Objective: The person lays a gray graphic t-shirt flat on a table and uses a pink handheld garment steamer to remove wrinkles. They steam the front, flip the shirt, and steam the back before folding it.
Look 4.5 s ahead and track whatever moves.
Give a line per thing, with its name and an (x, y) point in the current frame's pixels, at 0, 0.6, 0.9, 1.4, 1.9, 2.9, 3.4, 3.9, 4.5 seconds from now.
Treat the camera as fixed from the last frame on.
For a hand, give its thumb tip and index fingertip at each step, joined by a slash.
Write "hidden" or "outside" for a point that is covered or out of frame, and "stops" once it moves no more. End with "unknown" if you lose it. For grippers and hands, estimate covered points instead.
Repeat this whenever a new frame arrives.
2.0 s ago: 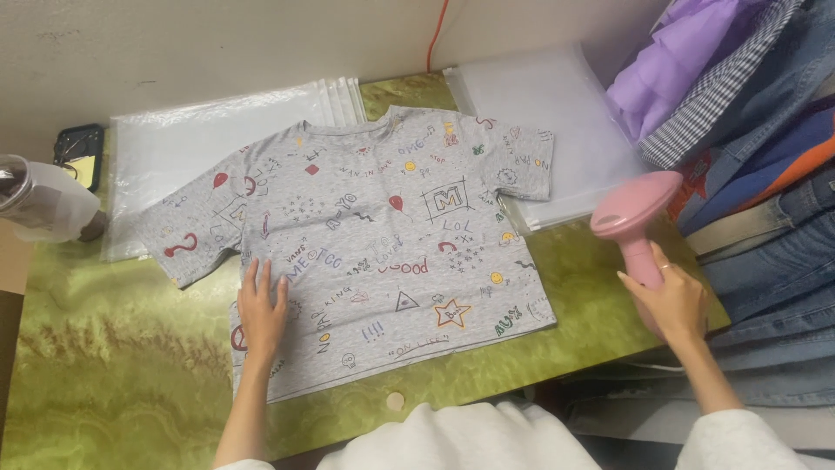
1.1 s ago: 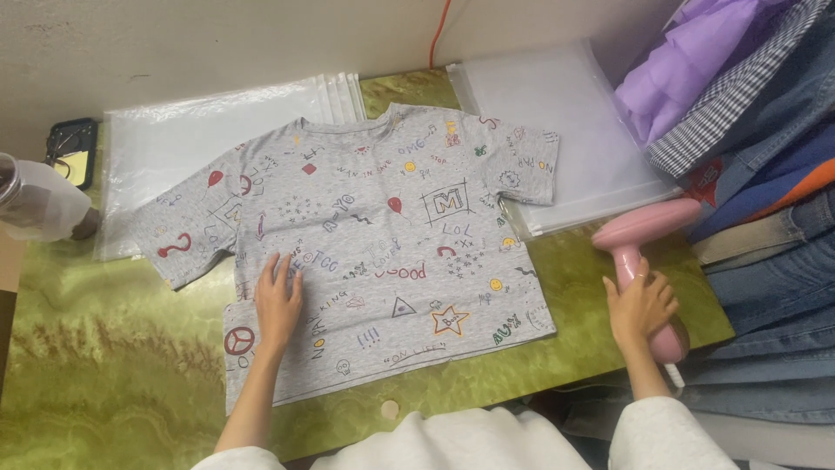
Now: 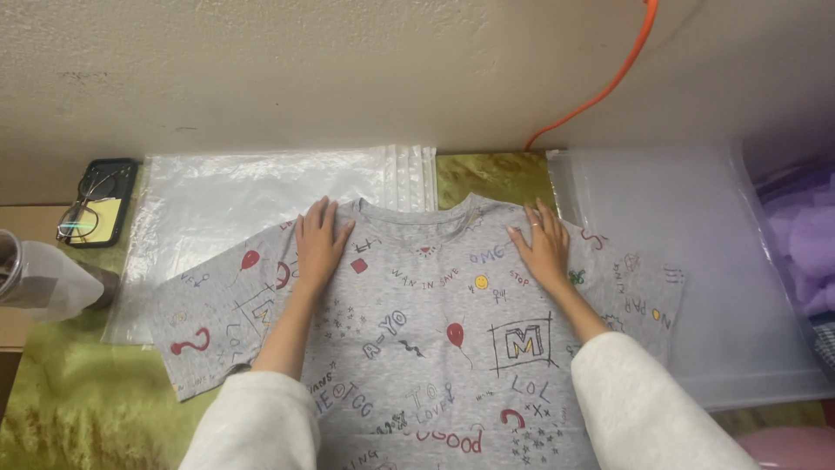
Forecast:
gray graphic t-shirt: (431, 372) (431, 398) outside outside outside outside outside outside outside
left hand: (353, 223)/(336, 204) (332, 294)/(314, 307) outside/(367, 411) outside unknown
right hand: (507, 231)/(524, 208) (555, 305)/(579, 299) outside outside outside unknown

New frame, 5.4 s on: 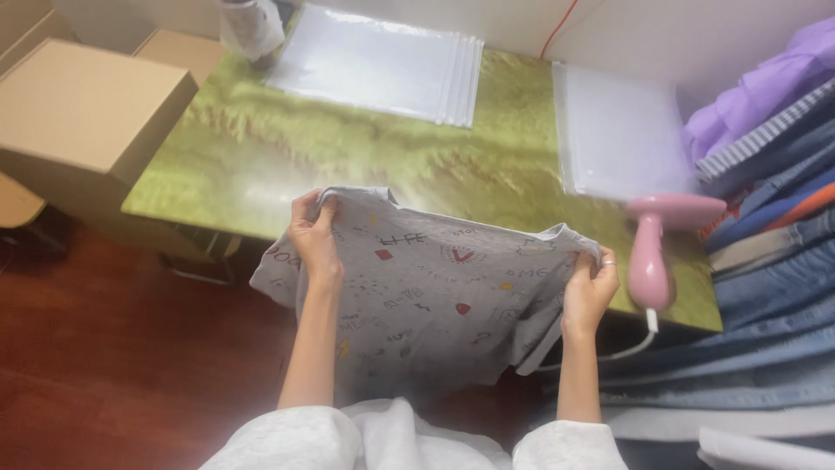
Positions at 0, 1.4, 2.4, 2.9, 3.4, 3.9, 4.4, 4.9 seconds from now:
gray graphic t-shirt: (431, 313) (459, 172) (448, 190) (457, 142) (458, 138) (452, 163) (449, 174) (461, 138)
left hand: (332, 195)/(324, 191) (395, 59)/(396, 59) (393, 78)/(388, 78) (397, 27)/(394, 25) (440, 58)/(433, 45) (471, 82)/(466, 72) stops
right hand: (588, 249)/(581, 244) (539, 93)/(539, 96) (528, 124)/(530, 122) (559, 76)/(562, 69) (520, 90)/(527, 72) (547, 131)/(565, 129) (593, 134)/(592, 134) (561, 89)/(570, 80)

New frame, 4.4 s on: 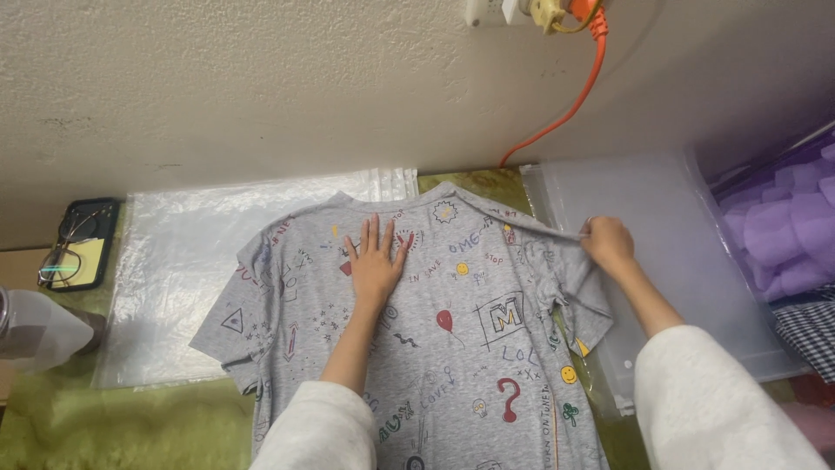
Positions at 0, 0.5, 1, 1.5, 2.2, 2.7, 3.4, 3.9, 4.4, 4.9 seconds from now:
left hand: (408, 244)/(393, 223) (408, 243)/(394, 221) (405, 239)/(391, 218) (406, 242)/(393, 222) (405, 239)/(391, 221) (405, 240)/(391, 221) (476, 246)/(471, 222) (491, 212)/(478, 191) (495, 243)/(481, 215) (415, 237)/(406, 215)
right hand: (586, 240)/(584, 237) (533, 216)/(542, 197) (478, 202)/(489, 182) (535, 268)/(543, 241) (570, 229)/(579, 213) (575, 234)/(587, 218) (558, 253)/(563, 231) (559, 257)/(564, 232) (542, 254)/(555, 228) (490, 289)/(499, 261)

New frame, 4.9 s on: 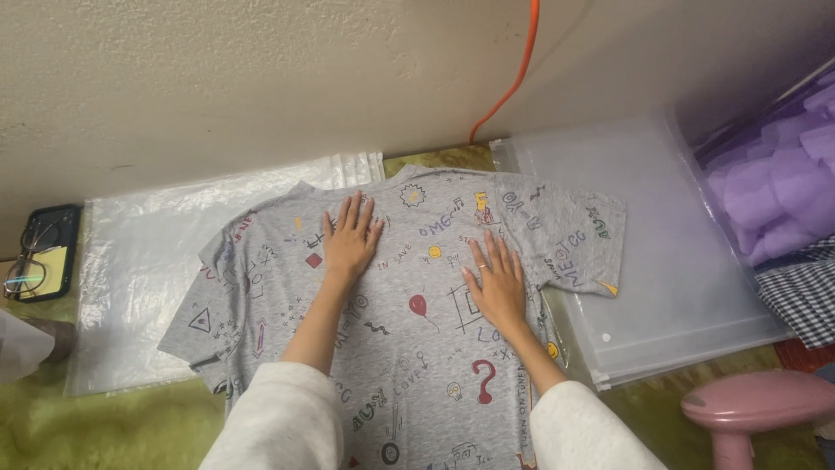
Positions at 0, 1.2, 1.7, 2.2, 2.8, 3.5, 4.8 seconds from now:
left hand: (384, 223)/(374, 201) (460, 363)/(442, 327) (464, 387)/(447, 353) (435, 366)/(421, 332) (417, 355)/(408, 324) (417, 355)/(408, 324) (445, 380)/(428, 348)
right hand: (463, 271)/(471, 242) (499, 366)/(498, 335) (547, 366)/(551, 343) (548, 314)/(547, 305) (534, 295)/(540, 293) (544, 284)/(552, 276) (585, 406)/(585, 406)

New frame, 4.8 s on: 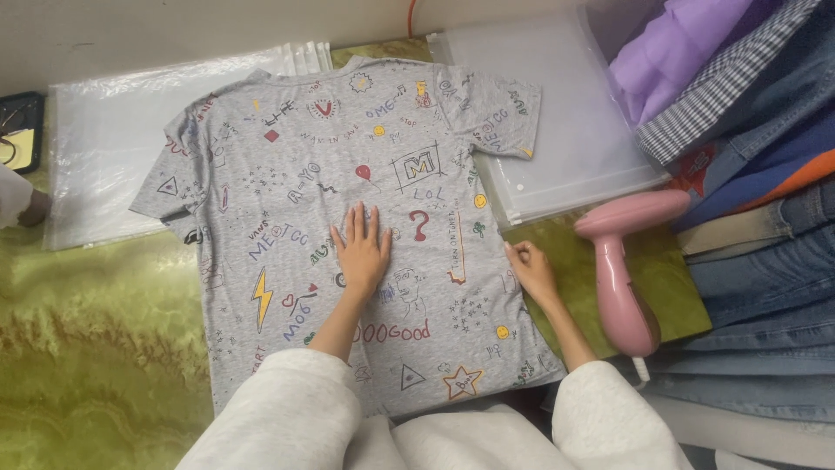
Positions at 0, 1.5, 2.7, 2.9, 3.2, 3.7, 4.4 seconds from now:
left hand: (390, 231)/(376, 209) (520, 328)/(512, 297) (300, 371)/(274, 355) (360, 349)/(340, 325) (311, 366)/(289, 343) (217, 395)/(212, 404) (210, 384)/(213, 388)
right hand: (506, 251)/(508, 256) (545, 329)/(546, 347) (503, 331)/(500, 306) (486, 320)/(491, 297) (477, 323)/(484, 293) (475, 318)/(483, 287) (475, 316)/(484, 286)

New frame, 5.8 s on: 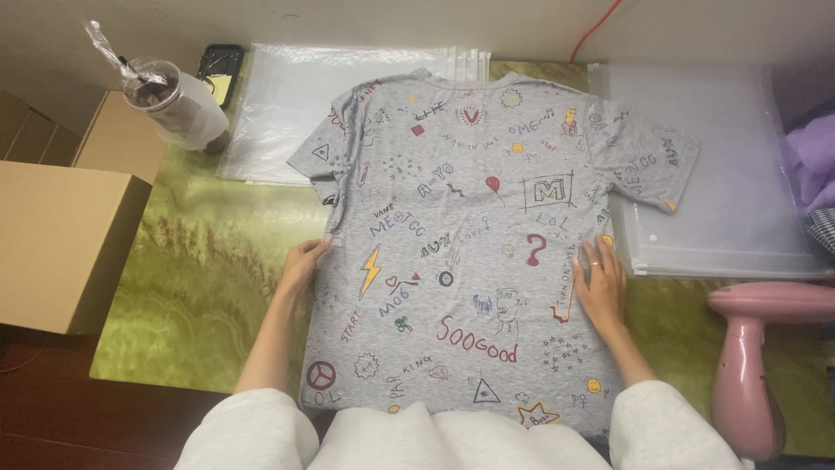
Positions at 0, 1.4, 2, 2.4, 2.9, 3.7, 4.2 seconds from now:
left hand: (332, 238)/(323, 243) (340, 174)/(333, 177) (295, 187)/(282, 187) (303, 179)/(285, 172) (322, 158)/(313, 158) (363, 164)/(354, 162) (320, 139)/(306, 135)
right hand: (574, 263)/(582, 244) (569, 239)/(581, 224) (547, 228)/(564, 209) (425, 207)/(429, 180) (390, 195)/(396, 168) stops

